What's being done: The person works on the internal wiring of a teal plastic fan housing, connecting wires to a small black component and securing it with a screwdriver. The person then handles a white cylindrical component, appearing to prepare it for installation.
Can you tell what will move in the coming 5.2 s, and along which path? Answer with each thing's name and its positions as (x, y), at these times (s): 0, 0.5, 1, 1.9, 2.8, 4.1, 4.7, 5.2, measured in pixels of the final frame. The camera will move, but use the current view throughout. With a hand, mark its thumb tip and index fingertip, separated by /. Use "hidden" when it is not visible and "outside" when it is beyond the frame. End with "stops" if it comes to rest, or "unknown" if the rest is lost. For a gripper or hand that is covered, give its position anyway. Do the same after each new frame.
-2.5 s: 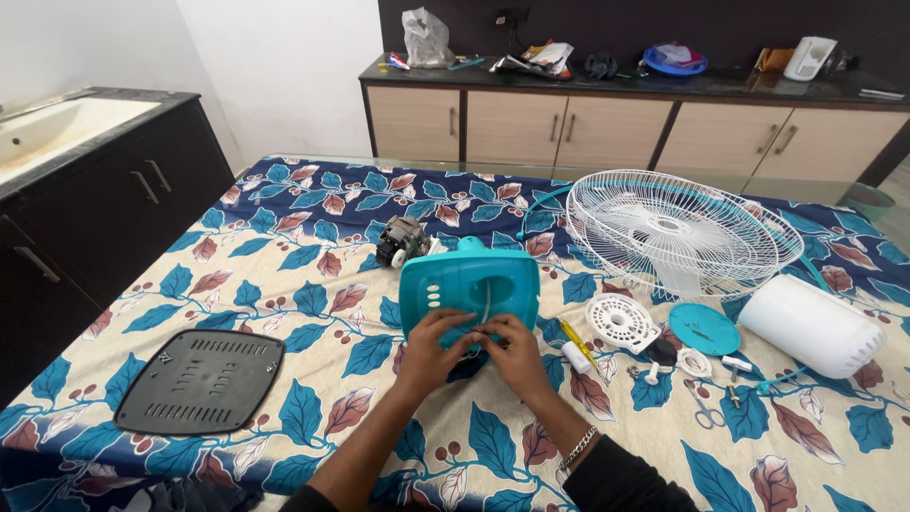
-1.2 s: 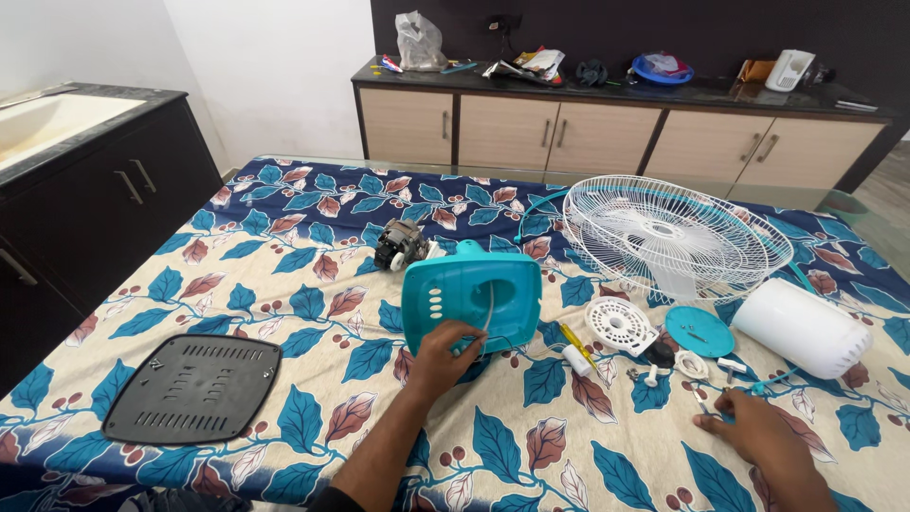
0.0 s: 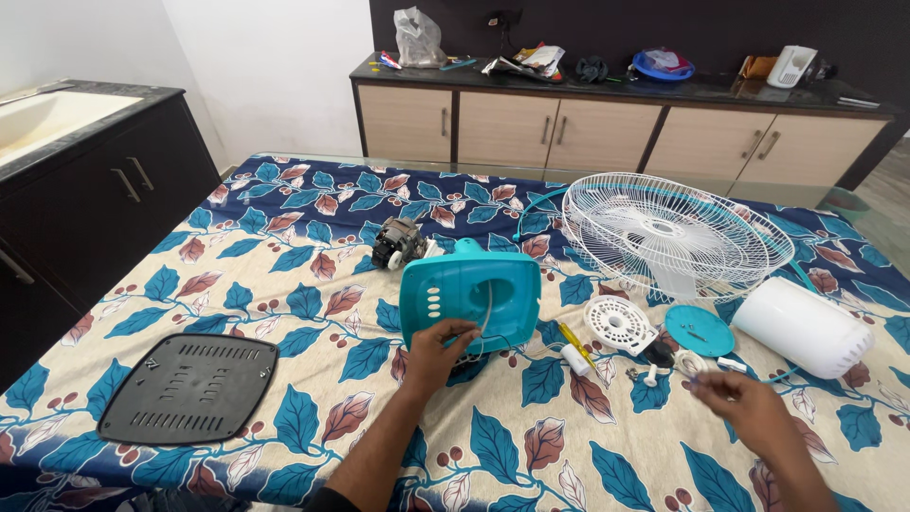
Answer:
small metal scissors: (692, 375) (544, 332) (479, 349) (482, 351) (491, 344) (489, 340) (490, 346) (485, 352)
left hand: (473, 335)/(474, 326) (469, 336)/(469, 325) (462, 330)/(464, 319) (463, 332)/(451, 317) (475, 344)/(464, 313) (473, 343)/(461, 323) (468, 338)/(452, 312) (468, 336)/(445, 309)
right hand: (697, 392)/(696, 384) (570, 311)/(548, 323) (470, 360)/(491, 353) (475, 362)/(493, 354) (479, 350)/(499, 345) (482, 343)/(501, 323) (473, 362)/(489, 333) (469, 388)/(478, 354)

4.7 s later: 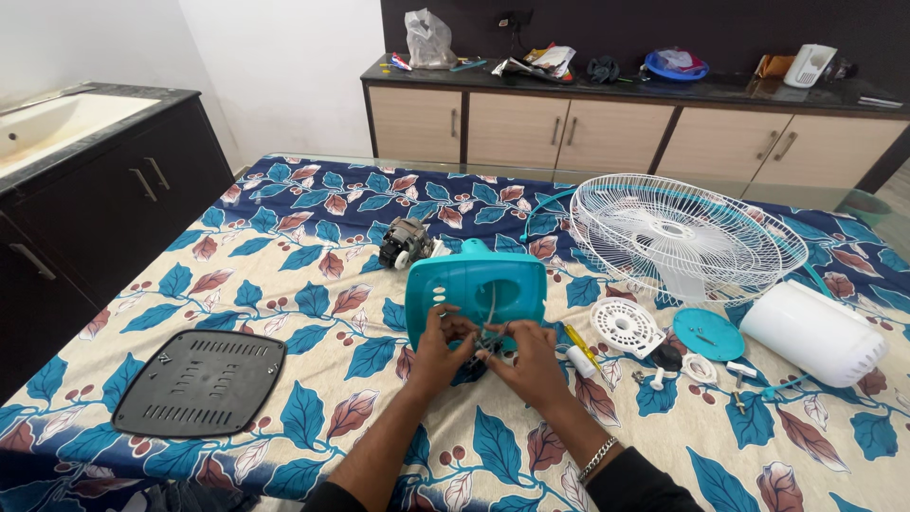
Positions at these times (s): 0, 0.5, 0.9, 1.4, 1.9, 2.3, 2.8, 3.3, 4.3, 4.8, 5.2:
small metal scissors: (493, 344) (488, 350) (492, 346) (493, 344) (494, 345) (523, 325) (524, 327) (520, 333) (551, 318) (605, 364) (643, 398)
left hand: (473, 336)/(457, 310) (473, 334)/(451, 307) (475, 336)/(454, 307) (474, 335)/(450, 305) (473, 334)/(449, 305) (473, 334)/(453, 307) (496, 355)/(496, 335) (478, 334)/(475, 329) (480, 335)/(475, 331) (491, 356)/(476, 327) (489, 354)/(472, 326)
right hand: (478, 360)/(494, 331) (474, 386)/(483, 352) (476, 363)/(490, 328) (479, 357)/(504, 351) (478, 359)/(504, 358) (506, 323)/(517, 340) (512, 324)/(508, 329) (502, 333)/(508, 340) (533, 327)/(547, 325) (639, 403)/(666, 384) (645, 415)/(651, 403)

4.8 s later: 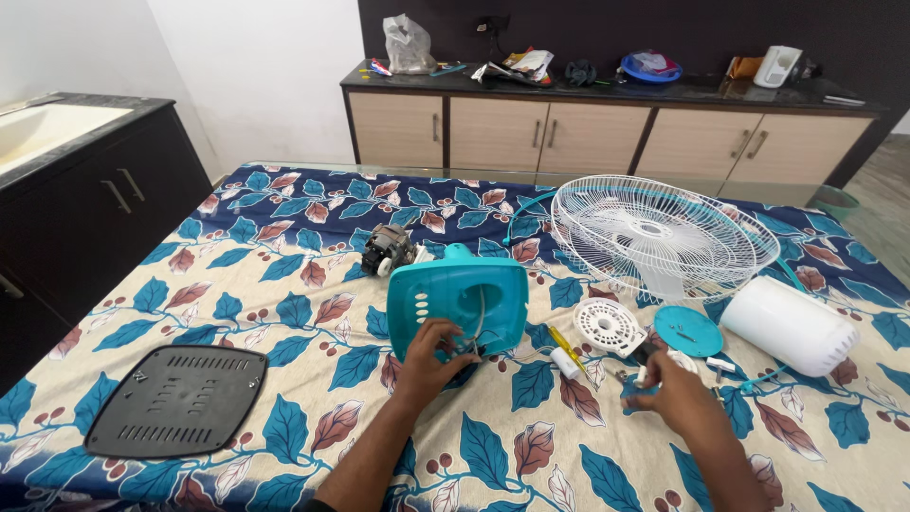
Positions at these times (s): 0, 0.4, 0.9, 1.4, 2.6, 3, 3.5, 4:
small metal scissors: (588, 366) (627, 398) (622, 401) hidden (618, 403) stops
black push-button switch block: (464, 358) (464, 358) (460, 357) (459, 356) (435, 328) (442, 325) (447, 327) (451, 327)
left hand: (476, 361)/(461, 333) (475, 359)/(457, 332) (468, 352)/(449, 324) (474, 371)/(458, 328) (448, 333)/(419, 307) (452, 335)/(428, 308) stops
right hand: (623, 403)/(648, 383) (629, 415)/(635, 403) (634, 408)/(629, 398) (495, 363)/(497, 327) (471, 342)/(472, 333) stops

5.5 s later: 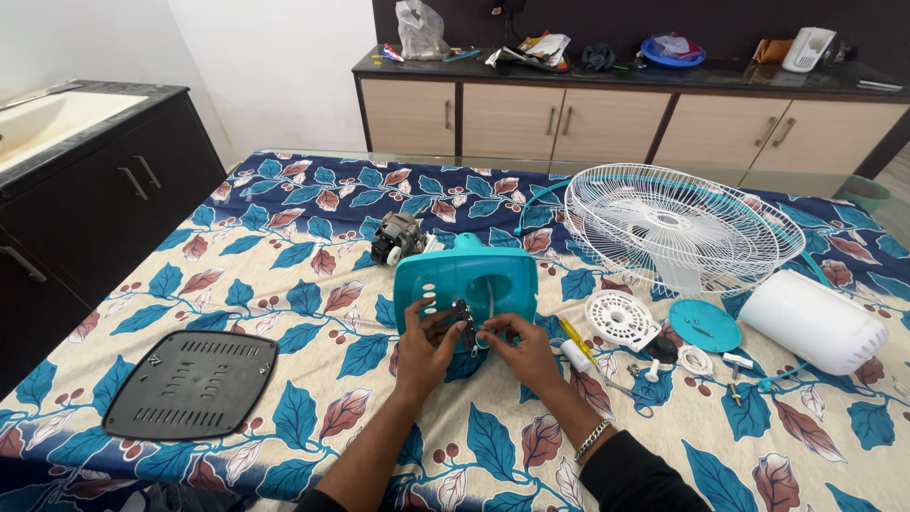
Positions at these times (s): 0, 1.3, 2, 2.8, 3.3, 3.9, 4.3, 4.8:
right hand: (482, 337)/(485, 327) (487, 330)/(504, 319) (488, 329)/(508, 319) (487, 328)/(510, 322) stops

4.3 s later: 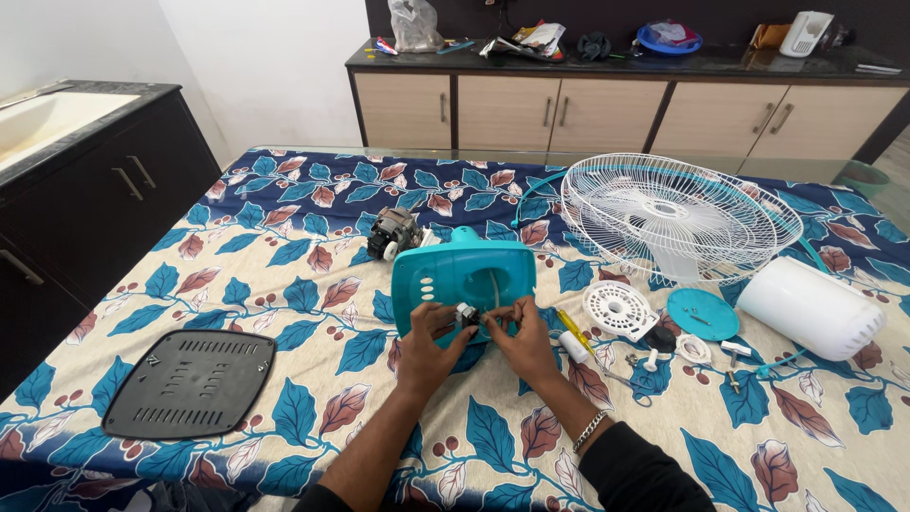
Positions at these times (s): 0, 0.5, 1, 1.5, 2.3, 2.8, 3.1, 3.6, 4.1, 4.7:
left hand: (471, 331)/(438, 305) (473, 330)/(438, 306) (470, 328)/(435, 305) (466, 326)/(433, 304) (460, 329)/(436, 305) (462, 330)/(438, 305) (462, 329)/(440, 298) (462, 327)/(436, 294) (462, 327)/(434, 297) (466, 328)/(457, 302)
right hand: (485, 320)/(512, 317) (485, 325)/(511, 320) (483, 322)/(510, 325) (481, 324)/(504, 320) (481, 324)/(503, 315) (482, 325)/(505, 319) (478, 329)/(490, 300) (480, 325)/(488, 314) (483, 322)/(496, 312) (483, 324)/(501, 320)

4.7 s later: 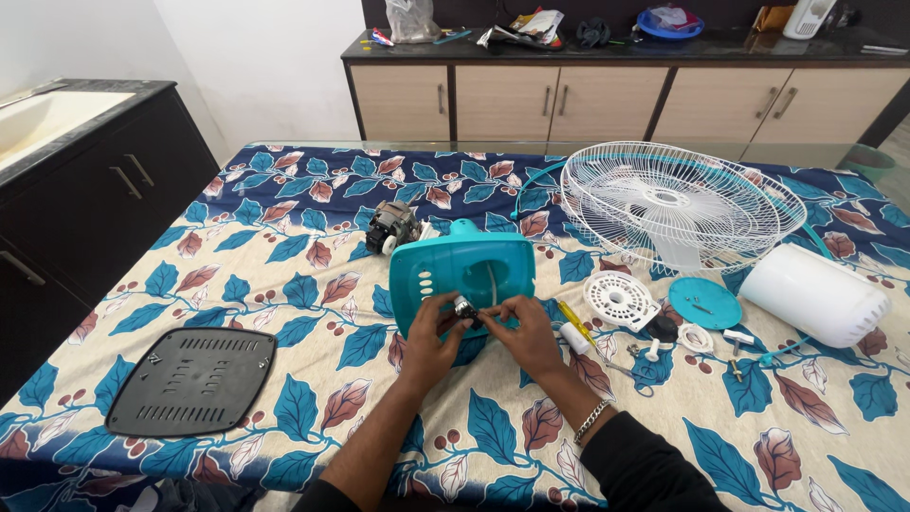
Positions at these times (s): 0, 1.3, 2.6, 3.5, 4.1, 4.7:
black push-button switch block: (465, 310) (466, 314) (465, 327) (468, 346) stops
left hand: (467, 324)/(458, 297) (465, 324)/(466, 296) (467, 329)/(450, 310) (468, 328)/(467, 323) (455, 311)/(456, 322) (465, 327)/(465, 325)
right hand: (484, 319)/(503, 315) (486, 317)/(493, 307) (484, 323)/(484, 313) (479, 330)/(480, 321) stops

